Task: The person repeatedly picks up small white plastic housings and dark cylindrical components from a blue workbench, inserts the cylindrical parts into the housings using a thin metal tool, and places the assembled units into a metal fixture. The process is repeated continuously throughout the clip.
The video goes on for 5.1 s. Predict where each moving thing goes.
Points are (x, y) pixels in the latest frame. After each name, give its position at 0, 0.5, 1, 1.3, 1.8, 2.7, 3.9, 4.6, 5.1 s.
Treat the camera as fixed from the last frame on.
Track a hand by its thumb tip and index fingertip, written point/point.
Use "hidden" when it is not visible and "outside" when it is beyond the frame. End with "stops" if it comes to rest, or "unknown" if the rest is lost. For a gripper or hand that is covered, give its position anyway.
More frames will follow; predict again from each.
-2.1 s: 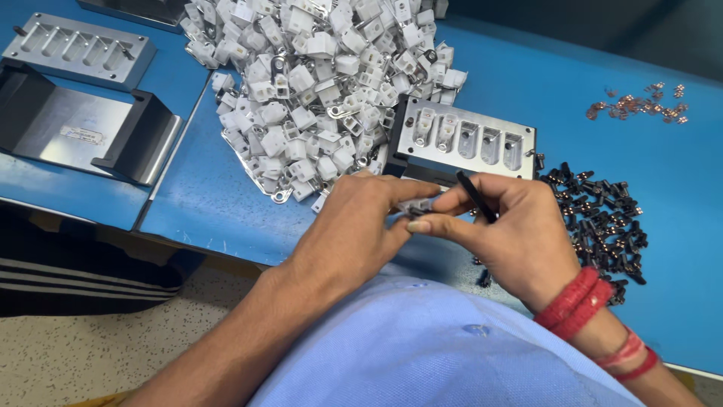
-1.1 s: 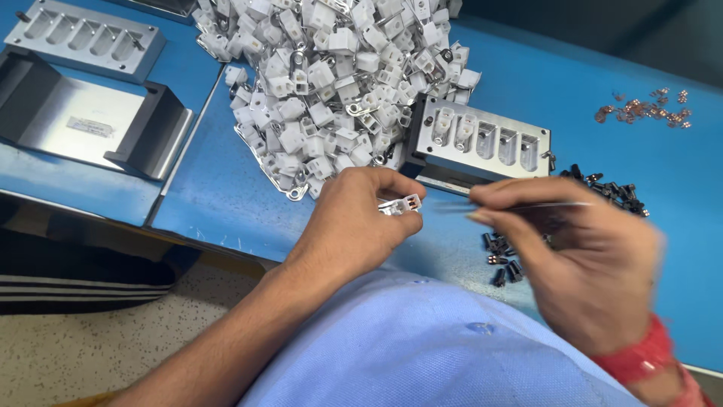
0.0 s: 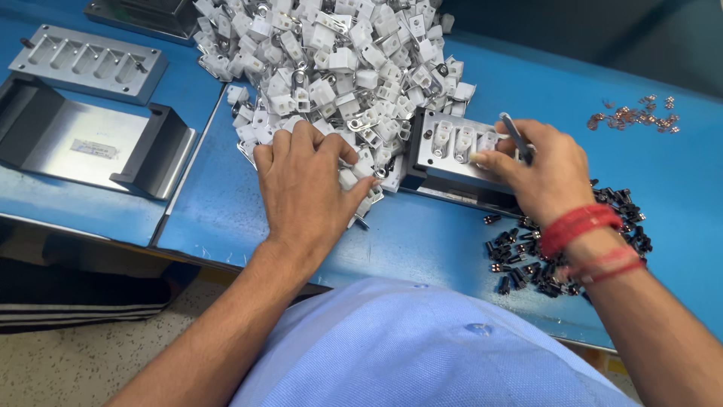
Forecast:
black metal tweezers: (516, 138) (507, 228) (486, 194) (490, 194) (471, 221) (485, 204) (498, 212) (506, 200) (511, 193)
white plastic housing: (359, 170) (420, 179) (434, 209) (427, 207) (406, 199) (411, 216) (461, 207) (511, 152) (511, 152)
white plastic housing: hidden hidden hidden hidden hidden hidden hidden (350, 166) (443, 194)
small black cylindrical component: hidden hidden (453, 202) (452, 211) (444, 241) (433, 204) hidden hidden hidden
left hand: (373, 184)/(349, 158) (425, 192)/(415, 167) (447, 227)/(447, 194) (434, 227)/(431, 196) (413, 210)/(418, 190) (435, 230)/(441, 200) (454, 260)/(471, 175) (353, 184)/(333, 163) (453, 203)/(442, 178)
right hand: (480, 160)/(503, 135) (464, 241)/(491, 232) (448, 208)/(454, 210) (460, 204)/(449, 204) (444, 238)/(431, 235) (438, 216)/(453, 198) (450, 218)/(461, 193) (488, 243)/(495, 221) (485, 204)/(472, 205)

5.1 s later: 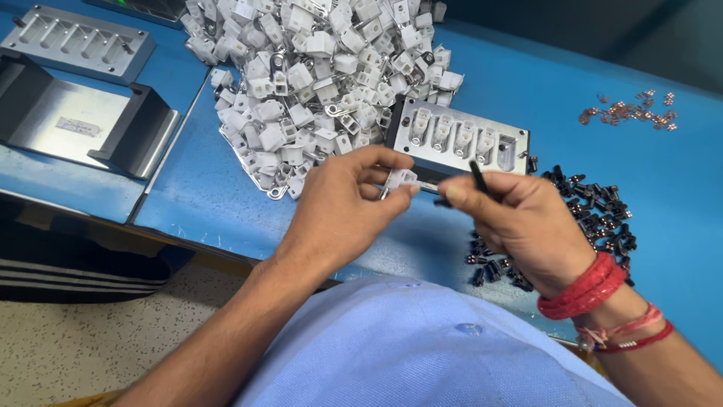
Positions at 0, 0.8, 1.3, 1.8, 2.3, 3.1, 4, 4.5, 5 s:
black metal tweezers: (480, 183) (475, 193) (481, 200) (479, 212) (544, 143) (504, 229) (475, 194) (581, 204) (650, 243)
white plastic housing: (400, 181) (371, 198) (387, 203) (440, 216) (513, 136) (515, 140) (515, 140) (516, 137) (513, 125)
white plastic housing: hidden hidden hidden hidden (328, 199) (404, 215) (401, 197) (545, 198) (614, 234)
small black cylindrical component: (442, 202) (389, 199) hidden hidden hidden hidden hidden hidden hidden
small black cylindrical component: hidden hidden hidden hidden hidden (467, 236) (413, 195) hidden hidden
left hand: (415, 192)/(408, 166) (388, 217)/(395, 193) (405, 213)/(412, 199) (446, 266)/(458, 179) (339, 216)/(332, 186) (424, 231)/(426, 207) (412, 218)/(421, 191) (514, 145)/(515, 131) (519, 143)/(508, 113)
right hand: (453, 194)/(442, 196) (457, 197)/(458, 175) (462, 210)/(464, 187) (434, 226)/(451, 187) (504, 155)/(531, 134) (471, 241)/(465, 229) (443, 186)/(442, 165) (531, 216)/(542, 197) (601, 245)/(606, 227)

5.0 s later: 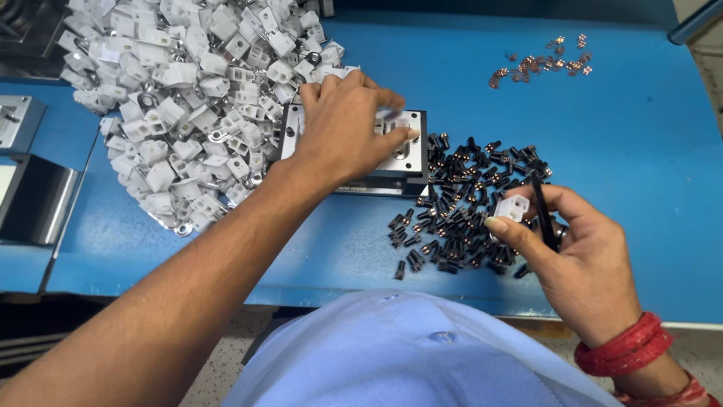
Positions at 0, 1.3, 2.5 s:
black metal tweezers: (543, 213) (248, 214) (395, 238)
five-slot metal fixture plate: (352, 138) outside outside
white plastic housing: (395, 122) outside hidden
white plastic housing: (511, 210) (227, 221) (370, 232)
left hand: (407, 137)/(392, 109) outside unknown
right hand: (498, 225)/(505, 203) (213, 245)/(236, 211) (358, 252)/(375, 228)

